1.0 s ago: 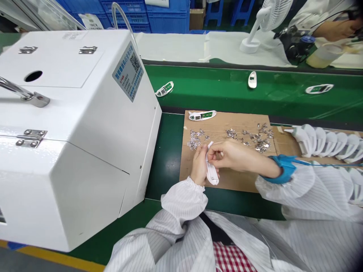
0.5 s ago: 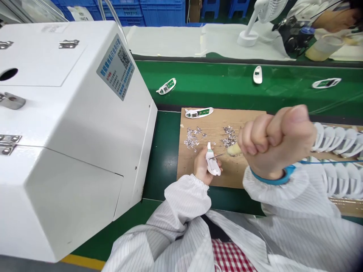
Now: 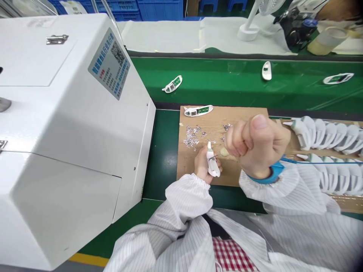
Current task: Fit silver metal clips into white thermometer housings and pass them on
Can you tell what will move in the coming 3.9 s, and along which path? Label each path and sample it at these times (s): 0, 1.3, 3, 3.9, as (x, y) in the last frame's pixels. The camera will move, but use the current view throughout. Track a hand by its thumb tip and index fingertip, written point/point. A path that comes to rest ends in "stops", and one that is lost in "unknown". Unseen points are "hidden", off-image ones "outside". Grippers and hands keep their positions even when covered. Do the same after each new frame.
white thermometer housing: (213, 162) (228, 102) (272, 72) (272, 72)
white thermometer housing: (173, 84) (173, 84) (212, 134) (213, 153)
screwdriver with pale yellow handle: (223, 153) (250, 129) (253, 151) hidden
left hand: (209, 147)/(212, 150) (200, 103)/(201, 97) (199, 121)/(206, 125) (202, 137)/(212, 140)
right hand: (256, 118)/(252, 155) (220, 113)/(225, 118) (223, 132)/(219, 130) (216, 150)/(209, 151)

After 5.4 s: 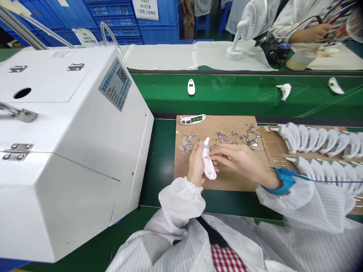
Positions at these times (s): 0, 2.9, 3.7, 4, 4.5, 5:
white thermometer housing: (208, 160) (228, 68) stops
white thermometer housing: hidden hidden (177, 82) (214, 129) (217, 142) (195, 146)
screwdriver with pale yellow handle: hidden (280, 160) (266, 155) (256, 151) hidden hidden
right hand: (214, 158)/(209, 158) (292, 126)/(288, 145) (244, 130)/(245, 131) (234, 132)/(230, 131) (227, 143)/(220, 143) (214, 144)/(208, 140)

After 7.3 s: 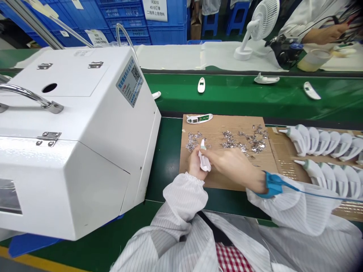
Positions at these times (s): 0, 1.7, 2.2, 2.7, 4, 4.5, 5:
white thermometer housing: (204, 157) (207, 161) (215, 63) (226, 79) stops
white thermometer housing: (156, 95) (156, 95) (173, 97) (182, 98) (216, 147) (214, 150) (214, 151)
screwdriver with pale yellow handle: hidden (228, 145) (285, 151) hidden (238, 155) hidden hidden
left hand: (200, 144)/(206, 147) (207, 147)/(209, 150) (193, 74)/(194, 72) (185, 99)/(176, 97) (211, 125)/(218, 127) (209, 127)/(217, 131) (209, 128)/(216, 132)
right hand: (212, 155)/(205, 153) (266, 101)/(255, 130) (351, 116)/(328, 141) (252, 133)/(249, 132) (217, 142)/(216, 138) (218, 150)/(214, 150) (219, 151)/(213, 150)

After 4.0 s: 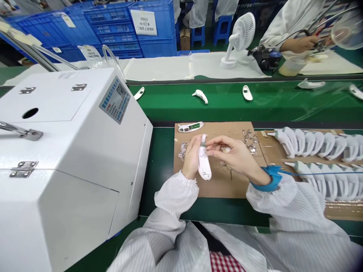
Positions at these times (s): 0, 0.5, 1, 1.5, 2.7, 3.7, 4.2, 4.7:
white thermometer housing: (204, 159) (202, 163) (200, 165) (189, 173) (191, 174) (200, 173) stops
screwdriver with pale yellow handle: (228, 164) hidden hidden hidden hidden (206, 164) (202, 167) (211, 164)
left hand: (200, 135)/(208, 136) (198, 137)/(207, 140) (199, 138)/(206, 141) (193, 156)/(196, 160) (193, 151)/(198, 157) (198, 159)/(203, 162) (197, 154)/(205, 163) (197, 157)/(203, 162)
right hand: (206, 152)/(206, 148) (208, 160)/(205, 159) (209, 161)/(204, 160) (206, 157)/(200, 158) (197, 167)/(197, 168) (230, 132)/(230, 159) (218, 137)/(219, 162) (230, 130)/(230, 158)

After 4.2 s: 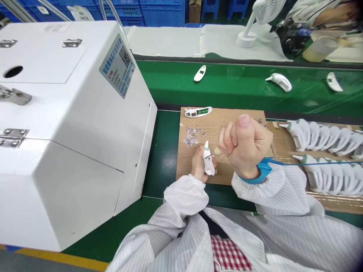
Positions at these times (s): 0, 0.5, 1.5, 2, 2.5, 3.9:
white thermometer housing: (208, 160) (212, 160) (227, 103) (361, 51) stops
white thermometer housing: hidden hidden hidden hidden (144, 75) (167, 79)
screwdriver with pale yellow handle: (218, 151) (228, 148) (246, 135) hidden hidden hidden
left hand: (204, 141)/(210, 150) (203, 144)/(208, 149) (193, 130)/(196, 127) (188, 139)/(189, 140) (213, 135)/(212, 136) (165, 65)/(168, 69)
right hand: (244, 116)/(237, 148) (259, 109)/(250, 144) (216, 119)/(219, 124) (237, 115)/(238, 115) (232, 122)/(229, 124) (252, 147)/(251, 147)

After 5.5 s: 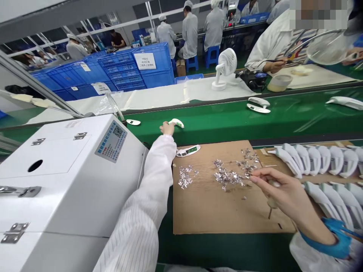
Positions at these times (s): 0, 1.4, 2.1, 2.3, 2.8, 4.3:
white thermometer housing: (176, 122) (200, 135) stops
white thermometer housing: (188, 151) (212, 191) (210, 194) (200, 190) (172, 192) (192, 198)
screwdriver with pale yellow handle: (272, 202) (245, 193) hidden hidden hidden hidden
left hand: (175, 123)/(171, 123) (218, 171)/(216, 157) (213, 171)/(210, 165) (196, 166)/(199, 170) (166, 184)/(168, 181) (187, 176)/(194, 173)
right hand: (250, 178)/(251, 178) (219, 189)/(219, 188) (218, 197)/(213, 196) (214, 194)/(204, 185) (201, 172)/(202, 172) (194, 194)/(193, 197)

